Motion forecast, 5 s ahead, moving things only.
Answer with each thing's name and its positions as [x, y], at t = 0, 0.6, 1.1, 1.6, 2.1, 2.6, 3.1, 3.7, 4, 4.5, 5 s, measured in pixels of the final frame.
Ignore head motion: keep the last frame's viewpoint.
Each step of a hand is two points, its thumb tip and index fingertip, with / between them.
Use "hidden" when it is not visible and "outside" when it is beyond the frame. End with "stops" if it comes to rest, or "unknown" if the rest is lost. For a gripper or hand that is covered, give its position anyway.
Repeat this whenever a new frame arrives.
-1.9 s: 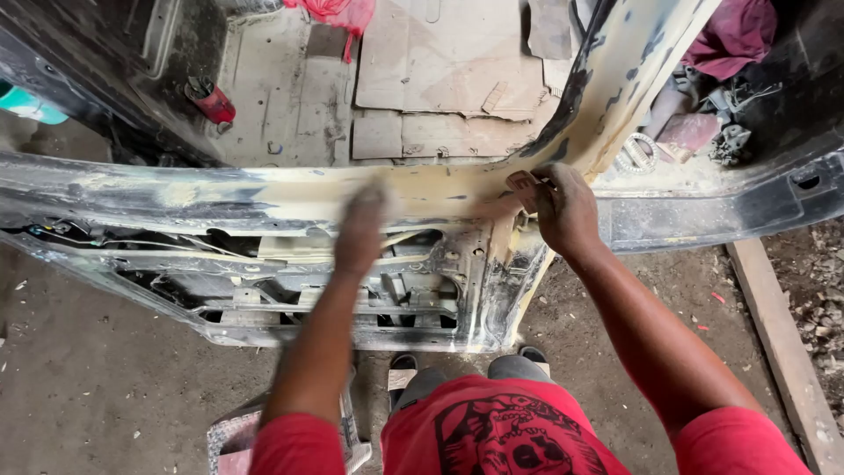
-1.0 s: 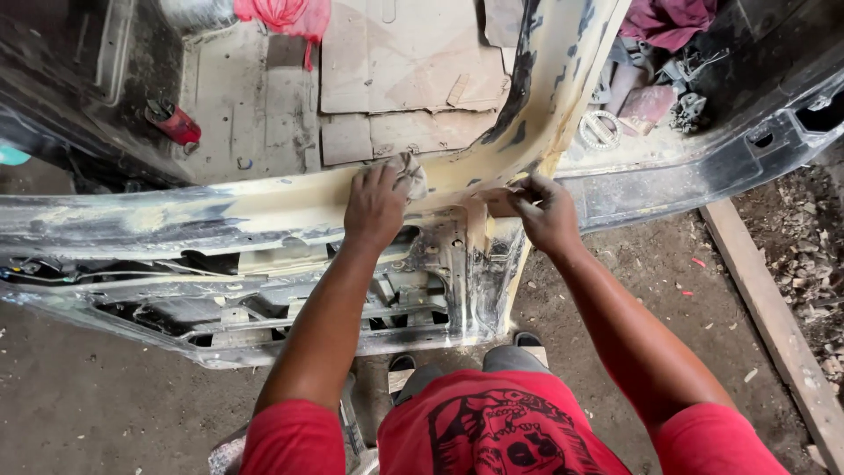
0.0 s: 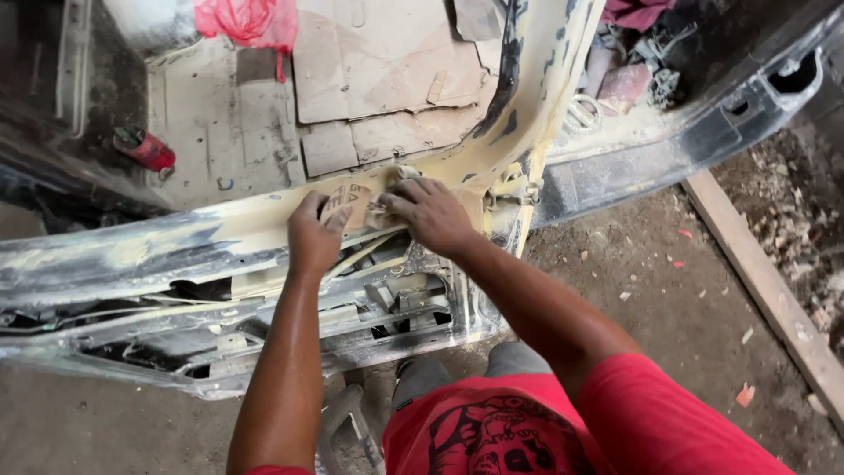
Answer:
folded brown sandpaper: [347, 205] [446, 198] [487, 177] [459, 185] [460, 187] [481, 182] [456, 187] [467, 180] [467, 180] [473, 179] [459, 190]
crumpled off-white rag: [396, 186] [522, 138] [529, 133] [528, 134] [529, 128] [534, 126] [531, 123] [527, 128] [527, 132] stops
left hand: [345, 207]/[334, 199] [444, 200]/[443, 200] [484, 173]/[475, 174] [467, 186]/[451, 189] [469, 180]/[455, 192] [486, 180]/[463, 190] [475, 176]/[454, 188] [479, 175]/[464, 183] [476, 173]/[458, 181] [477, 177]/[459, 186] [471, 181]/[458, 188]
right hand: [396, 215]/[380, 195] [517, 158]/[503, 143] [528, 161]/[514, 142] [536, 156]/[516, 139] [531, 150]/[511, 138] [526, 158]/[515, 138] [519, 155]/[512, 136] [524, 168]/[505, 135] [521, 173]/[505, 140] [509, 195]/[505, 143] [510, 194]/[507, 145]

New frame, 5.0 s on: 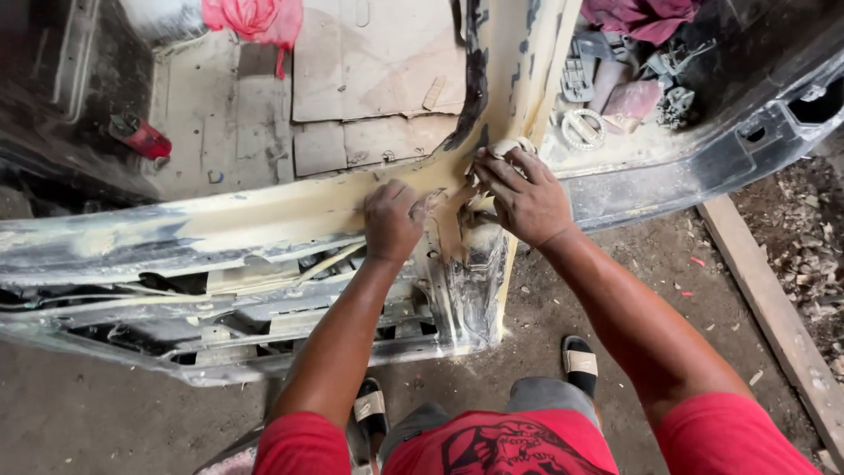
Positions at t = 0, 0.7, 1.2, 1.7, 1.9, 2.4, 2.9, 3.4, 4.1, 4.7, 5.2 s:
folded brown sandpaper: [426, 205] [441, 196] [433, 202] [458, 193] [434, 205] [447, 196] [452, 187] [429, 205] [358, 197] [401, 203] [443, 192]
crumpled off-white rag: [501, 156] [501, 153] [500, 159] [500, 158] [500, 161] [500, 161] [499, 155] [495, 162] [423, 196] [509, 130] [500, 143]
left hand: [439, 196]/[425, 202] [440, 190]/[429, 196] [447, 193]/[430, 204] [458, 183]/[441, 194] [446, 194]/[427, 200] [450, 194]/[435, 197] [451, 192]/[432, 200] [441, 194]/[428, 193] [363, 194]/[345, 195] [409, 203]/[397, 207] [443, 191]/[428, 195]
right hand: [477, 214]/[476, 164] [475, 224]/[476, 165] [475, 223]/[477, 165] [475, 224]/[474, 166] [475, 223]/[477, 167] [476, 216]/[474, 168] [478, 219]/[473, 172] [472, 226]/[471, 171] [423, 217]/[404, 189] [510, 166]/[484, 148] [476, 215]/[467, 164]

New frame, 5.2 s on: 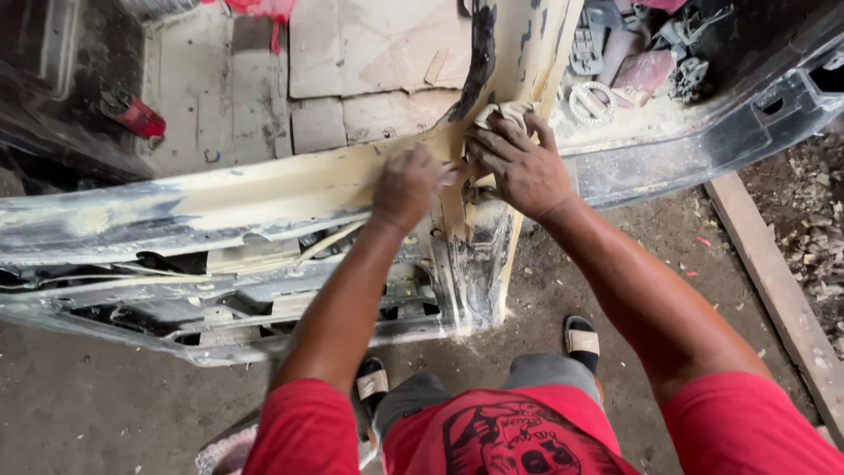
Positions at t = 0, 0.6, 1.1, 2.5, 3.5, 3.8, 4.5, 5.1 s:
folded brown sandpaper: [443, 174] [442, 181] [450, 181] [439, 180] [450, 180] [458, 177] [452, 173] [417, 189]
crumpled off-white rag: [502, 121] [498, 130] [496, 132] [492, 133] [494, 133] [489, 130] stops
left hand: [444, 173]/[428, 178] [444, 178]/[432, 180] [442, 170]/[438, 176] [434, 172]/[427, 181] [442, 169]/[439, 177] [452, 166]/[450, 176] [449, 161]/[443, 171] [416, 178]/[409, 190]
right hand: [478, 199]/[468, 145] [481, 200]/[467, 147] [482, 192]/[464, 153] [479, 198]/[462, 150] [478, 192]/[464, 154] [472, 186]/[461, 153] stops

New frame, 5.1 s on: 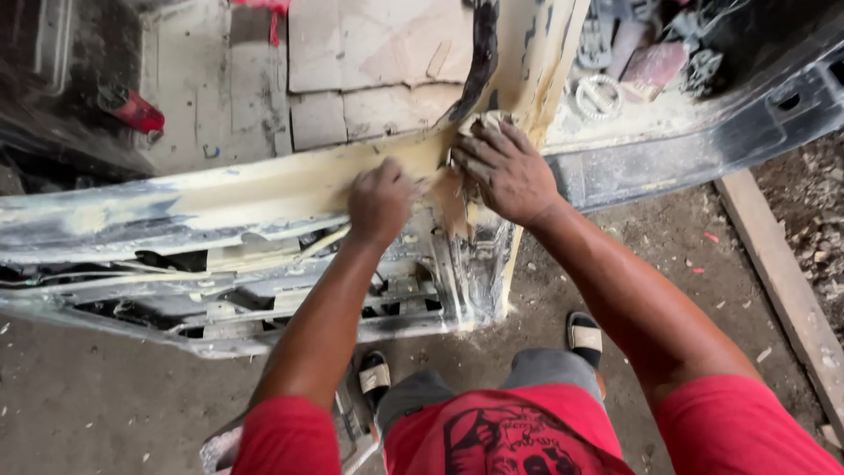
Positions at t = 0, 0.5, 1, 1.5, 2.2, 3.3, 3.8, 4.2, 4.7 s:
folded brown sandpaper: [413, 191] [442, 182] [403, 196] [449, 175] [400, 186] [393, 183] [442, 169] [438, 174] [390, 188]
left hand: [412, 180]/[405, 192] [438, 173]/[434, 178] [404, 193]/[394, 197] [436, 163]/[427, 170] [406, 187]/[388, 193] [400, 186]/[380, 187] [436, 159]/[429, 171] [428, 160]/[424, 162] [404, 191]/[381, 189]

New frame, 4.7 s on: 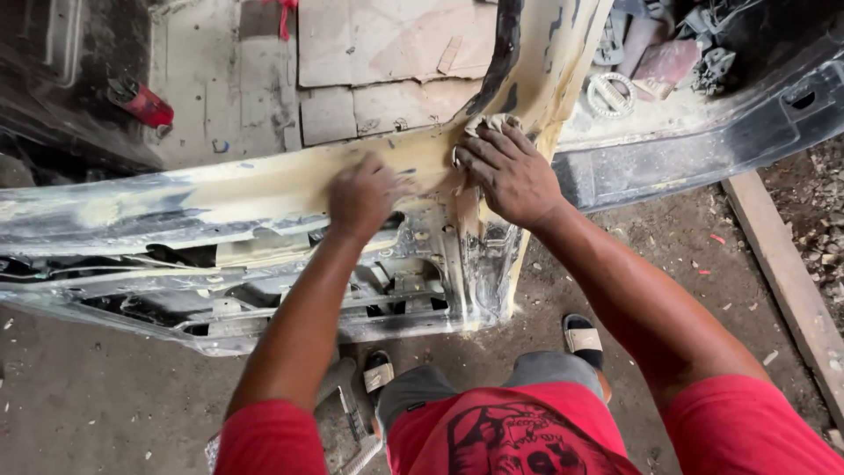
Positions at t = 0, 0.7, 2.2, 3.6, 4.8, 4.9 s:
folded brown sandpaper: [397, 186] [416, 179] [396, 188] [433, 179] [440, 177] [412, 184]
left hand: [412, 190]/[389, 188] [424, 177]/[406, 179] [412, 193]/[385, 192] [430, 167]/[420, 170] [441, 177]/[421, 178] [427, 194]/[405, 190]

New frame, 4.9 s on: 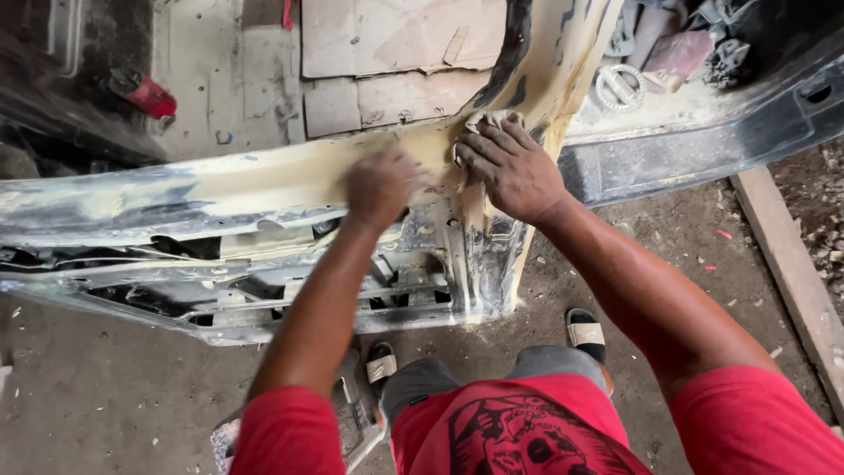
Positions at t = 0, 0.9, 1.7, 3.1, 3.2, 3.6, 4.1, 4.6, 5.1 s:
folded brown sandpaper: [417, 175] [399, 175] [410, 178] [288, 164] [289, 165] [332, 161] [278, 167] [406, 169] [422, 184]
crumpled off-white rag: [487, 127] [485, 128] [486, 127] hidden hidden [426, 165] [357, 184] [489, 156] [463, 209]
left hand: [432, 185]/[410, 181] [414, 183]/[391, 180] [414, 176]/[397, 181] [276, 142]/[271, 164] [272, 145]/[267, 170] [324, 145]/[319, 155] [268, 173]/[266, 174] [408, 167]/[401, 162] [411, 197]/[406, 188]
right hand: [481, 167]/[458, 141] [482, 170]/[459, 143] [481, 169]/[459, 141] [306, 223]/[303, 209] [308, 231]/[294, 213] [425, 191]/[414, 157] [372, 203]/[334, 196] [491, 169]/[480, 157] [466, 203]/[455, 191]

